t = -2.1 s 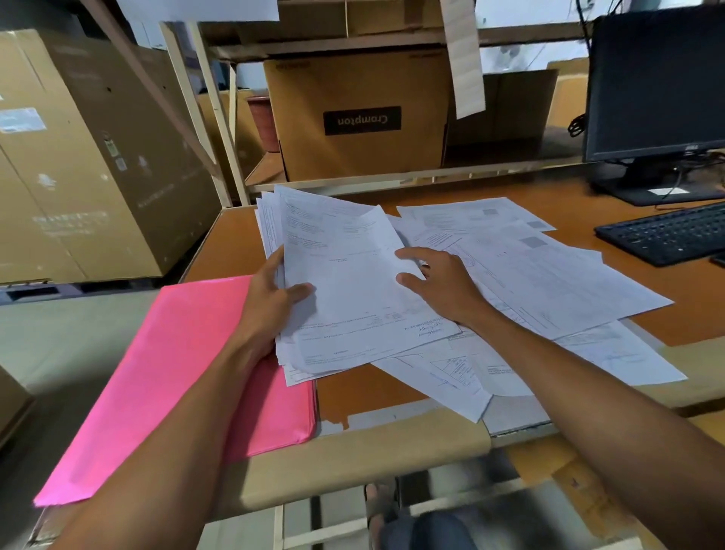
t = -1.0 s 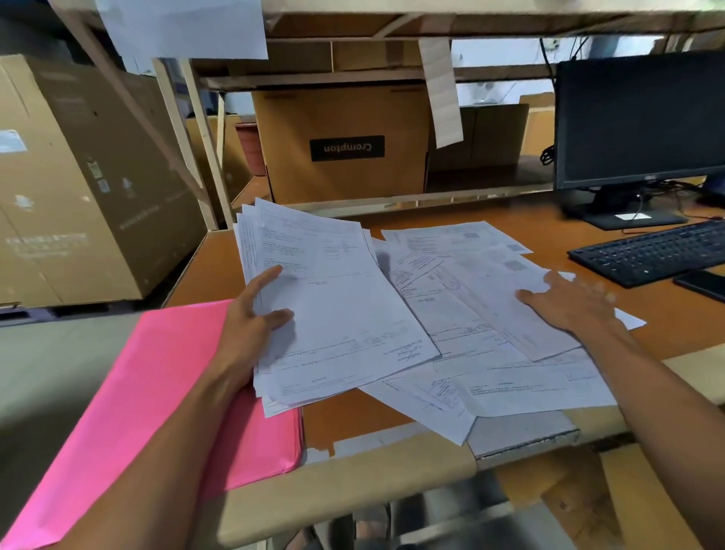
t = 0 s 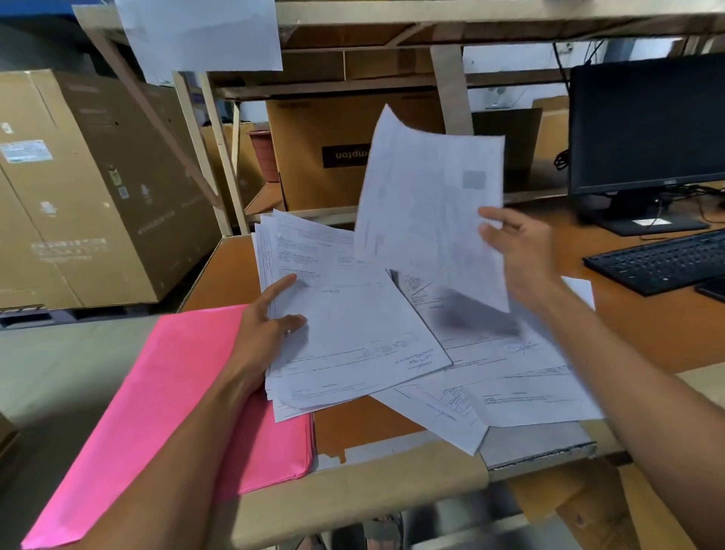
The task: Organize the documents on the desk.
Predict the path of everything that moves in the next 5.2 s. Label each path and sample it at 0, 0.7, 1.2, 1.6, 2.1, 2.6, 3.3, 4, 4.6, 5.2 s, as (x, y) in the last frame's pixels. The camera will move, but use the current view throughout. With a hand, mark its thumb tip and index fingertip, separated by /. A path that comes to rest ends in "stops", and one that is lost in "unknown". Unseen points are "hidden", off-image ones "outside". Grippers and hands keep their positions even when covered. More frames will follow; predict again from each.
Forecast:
stack of white documents: (340, 315) (345, 326) (342, 334) (342, 332) (343, 329) (341, 328) (340, 322) (316, 311) (326, 321) (338, 332)
printed table sheet with QR code: (433, 210) (346, 313) (348, 326) (348, 325) (348, 320) (344, 321) hidden hidden hidden hidden
white invoice sheet with QR code: hidden (495, 309) (482, 316) (484, 308) (514, 203) (426, 223) (334, 300) (309, 290) (320, 301) (338, 320)
creased white invoice sheet: hidden hidden hidden hidden hidden hidden hidden (404, 323) (431, 295) (479, 177)
left hand: (304, 317)/(298, 274) (303, 318)/(297, 279) (300, 323)/(302, 290) (297, 316)/(300, 289) (299, 317)/(295, 283) (295, 316)/(291, 282) (290, 313)/(285, 265) (270, 310)/(262, 273) (275, 317)/(278, 279) (289, 320)/(295, 284)
right hand: (478, 229)/(480, 211) (406, 273)/(408, 266) (487, 298)/(491, 299) (484, 285)/(489, 273) (548, 220)/(560, 207) (463, 234)/(470, 207) (412, 264)/(402, 255) (450, 306)/(450, 291) (465, 276)/(460, 263) (505, 187)/(508, 162)

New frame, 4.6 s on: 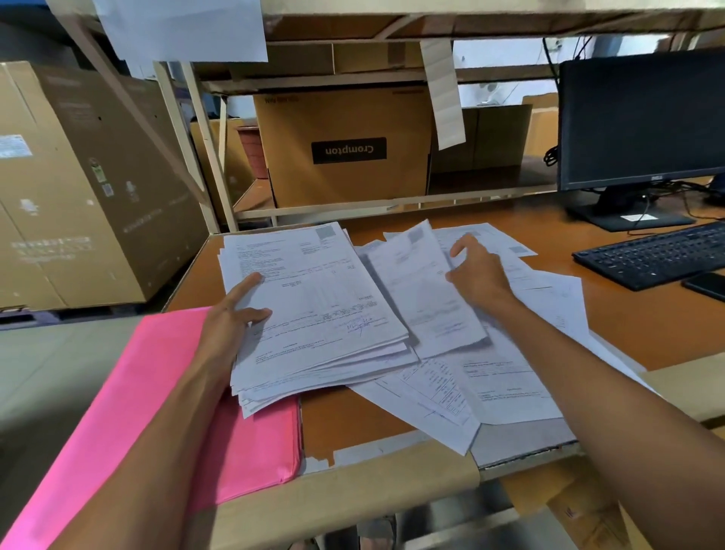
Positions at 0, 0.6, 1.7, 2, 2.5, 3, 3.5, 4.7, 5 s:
stack of white documents: (315, 320) (327, 330) (332, 326) (331, 320) (342, 323) stops
white invoice sheet with QR code: (308, 299) (327, 319) hidden hidden hidden hidden hidden hidden hidden
creased white invoice sheet: (421, 291) (469, 171) (331, 313) (330, 306) (341, 310) (342, 316) hidden hidden hidden
white signed invoice sheet: (493, 314) (493, 314) (499, 315) (491, 313) (481, 289) (423, 214) (342, 311) stops
white stamped invoice sheet: (493, 240) (493, 240) (493, 240) (493, 240) (493, 240) (493, 240) (493, 240) (517, 264) (511, 267)
left hand: (262, 316)/(265, 277) (277, 319)/(283, 282) (284, 319)/(290, 280) (284, 315)/(287, 274) (299, 317)/(294, 275) (292, 306)/(296, 280) (297, 322)/(291, 272) (299, 320)/(302, 277) (297, 320)/(301, 278)
right hand: (456, 272)/(451, 259) (495, 181)/(499, 156) (457, 306)/(455, 294) (489, 280)/(501, 271) (504, 284)/(505, 278) (471, 186)/(468, 166) (387, 276)/(391, 265) (479, 273)/(503, 270) (467, 307)/(471, 278)

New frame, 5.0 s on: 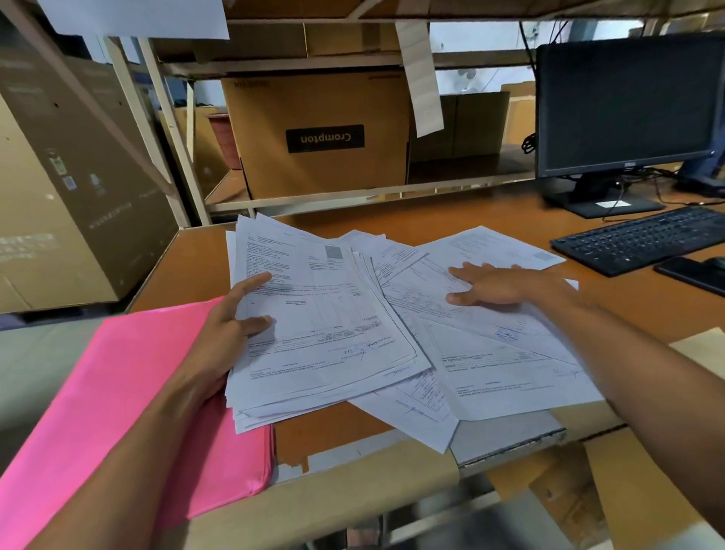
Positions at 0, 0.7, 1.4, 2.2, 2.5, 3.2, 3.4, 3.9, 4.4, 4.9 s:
white stamped invoice sheet: (489, 253) (489, 253) (482, 281) (472, 183) (394, 202) (310, 314) (318, 309) (323, 315) stops
white form with blue stamp: (487, 315) (487, 315) (487, 315) (487, 315) (487, 315) (487, 315) (487, 315) (482, 307) (498, 330) (511, 340)
left hand: (270, 318)/(273, 273) (268, 319)/(272, 274) (269, 320)/(273, 275) (269, 317)/(268, 274) (263, 303)/(266, 274) (234, 270)/(278, 277) (276, 308)/(270, 275) (281, 332)/(281, 289) stops
right hand: (447, 298)/(451, 268) (427, 293)/(435, 271) (476, 275)/(524, 276) (502, 181)/(499, 156) (416, 230)/(418, 204) (347, 297)/(346, 278) (355, 293)/(356, 273) (433, 283)/(448, 263) (463, 281)/(466, 272) (465, 280)/(470, 273)

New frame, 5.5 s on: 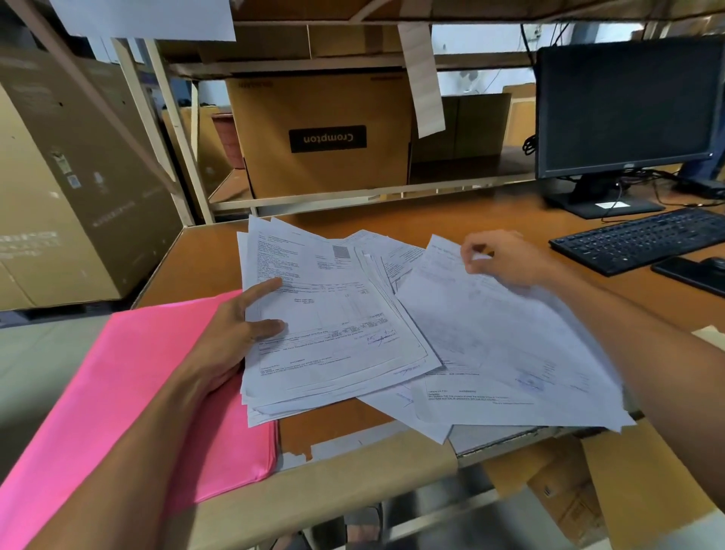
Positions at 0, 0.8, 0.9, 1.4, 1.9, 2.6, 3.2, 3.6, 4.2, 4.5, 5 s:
stack of white documents: (331, 324) (325, 323) (328, 333) (326, 328) (324, 328) (323, 322) (319, 330) (321, 327) (300, 317) stops
white stamped invoice sheet: (326, 308) (318, 308) (320, 330) hidden hidden hidden hidden hidden hidden hidden hidden
white form with blue stamp: (504, 323) (382, 252) (339, 265) (318, 304) (325, 307) (316, 305) (293, 324) hidden hidden hidden hidden
white invoice with blue signature: (496, 399) (496, 399) (496, 399) (496, 399) (486, 343) (472, 266) (352, 258) (312, 301) (289, 289) (293, 289) (296, 290)
white form with handwritten marks: hidden hidden hidden hidden hidden (467, 346) (467, 346) (467, 346) (424, 295) (457, 289) (461, 294)
left hand: (284, 327)/(283, 283) (272, 321)/(278, 280) (270, 303)/(281, 284) (278, 321)/(277, 276) (274, 319)/(279, 275) (270, 318)/(276, 274) (266, 296)/(272, 275) (274, 317)/(246, 253) (250, 311)/(236, 262) (252, 310)/(238, 262) (256, 310)/(242, 262)
right hand: (466, 265)/(462, 262) (426, 251)/(411, 238) (393, 273)/(379, 261) (364, 277)/(364, 253) (470, 308)/(486, 287) (499, 261)/(492, 240) (391, 265)/(387, 245) (354, 272)/(355, 257) (460, 272)/(476, 293) (477, 272)/(488, 266) (480, 299)/(470, 278)

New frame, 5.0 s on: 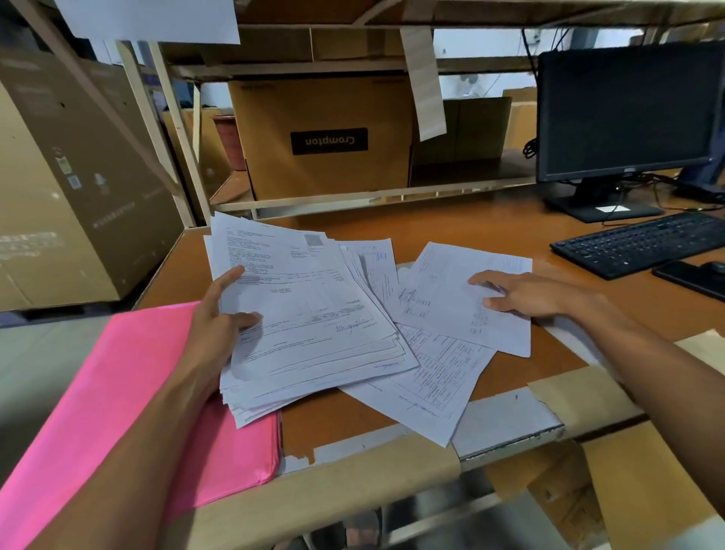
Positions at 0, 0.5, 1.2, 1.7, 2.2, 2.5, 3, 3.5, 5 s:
white invoice with blue signature: (300, 293) (301, 295) (307, 296) (293, 306) hidden hidden hidden hidden hidden
white form with handwritten marks: (464, 297) (463, 298) (453, 257) (356, 256) (302, 298) (290, 292) (297, 294) (299, 300) hidden
white receipt with corner QR code: (374, 266) (374, 266) (374, 266) (374, 266) (374, 266) (387, 279) (450, 283) (455, 253) (296, 300)
white form with large QR code: (436, 369) (436, 369) (436, 369) (436, 369) (436, 369) (436, 369) (436, 369) (436, 369) (474, 313)
left hand: (258, 312)/(245, 264) (258, 313)/(247, 266) (264, 318)/(265, 279) (258, 291)/(269, 276) (261, 317)/(246, 267) (248, 314)/(222, 259) (254, 313)/(234, 254) (261, 319)/(255, 278) (253, 315)/(249, 280)
right hand: (482, 302)/(472, 281) (461, 313)/(447, 281) (482, 251)/(472, 244) (390, 261)/(384, 241) (387, 271)/(393, 259) (431, 289)/(423, 276) (489, 275)/(503, 283) (491, 249)/(484, 241) (464, 291)/(452, 278)

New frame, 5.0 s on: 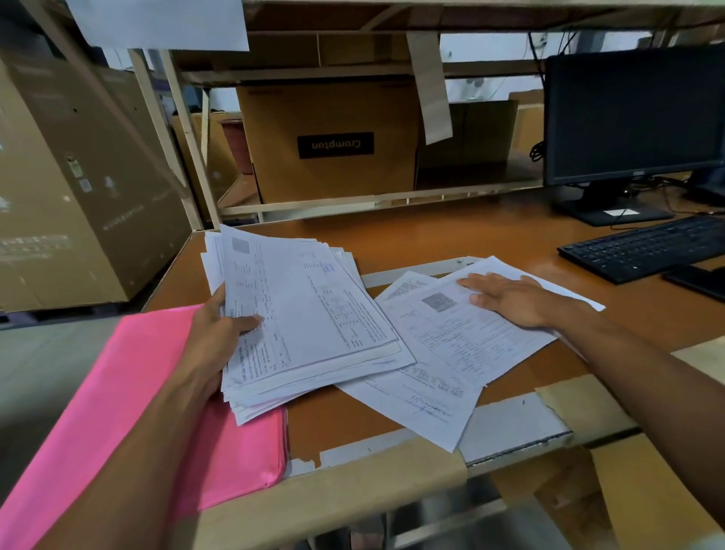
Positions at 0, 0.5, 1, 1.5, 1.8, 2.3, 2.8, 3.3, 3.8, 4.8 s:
stack of white documents: (306, 323) (308, 324) (307, 325) (306, 325) (308, 324) (309, 325) (310, 322) (319, 331) (307, 321) (299, 317)
white form with large QR code: (481, 318) (487, 317) (483, 315) (484, 310) (471, 303) (476, 302) (434, 219) (308, 309) (300, 298) (293, 295)
white invoice with handwritten note: (419, 380) (419, 380) (419, 380) (419, 380) (419, 380) (419, 380) (419, 380) (419, 380) (433, 352) (436, 342)
left hand: (260, 318)/(256, 284) (262, 316)/(258, 281) (262, 318)/(259, 281) (262, 318)/(257, 281) (261, 318)/(256, 282) (264, 317)/(257, 277) (266, 318)/(257, 266) (266, 283)/(266, 276) (264, 317)/(257, 277) (260, 313)/(249, 272)
right hand: (470, 295)/(459, 281) (463, 295)/(460, 277) (454, 337)/(439, 298) (439, 351)/(423, 316) (512, 353)/(471, 337) (497, 297)/(511, 284) (487, 191)/(482, 171) (356, 284)/(344, 259) (422, 328)/(432, 298) (449, 316)/(461, 289)

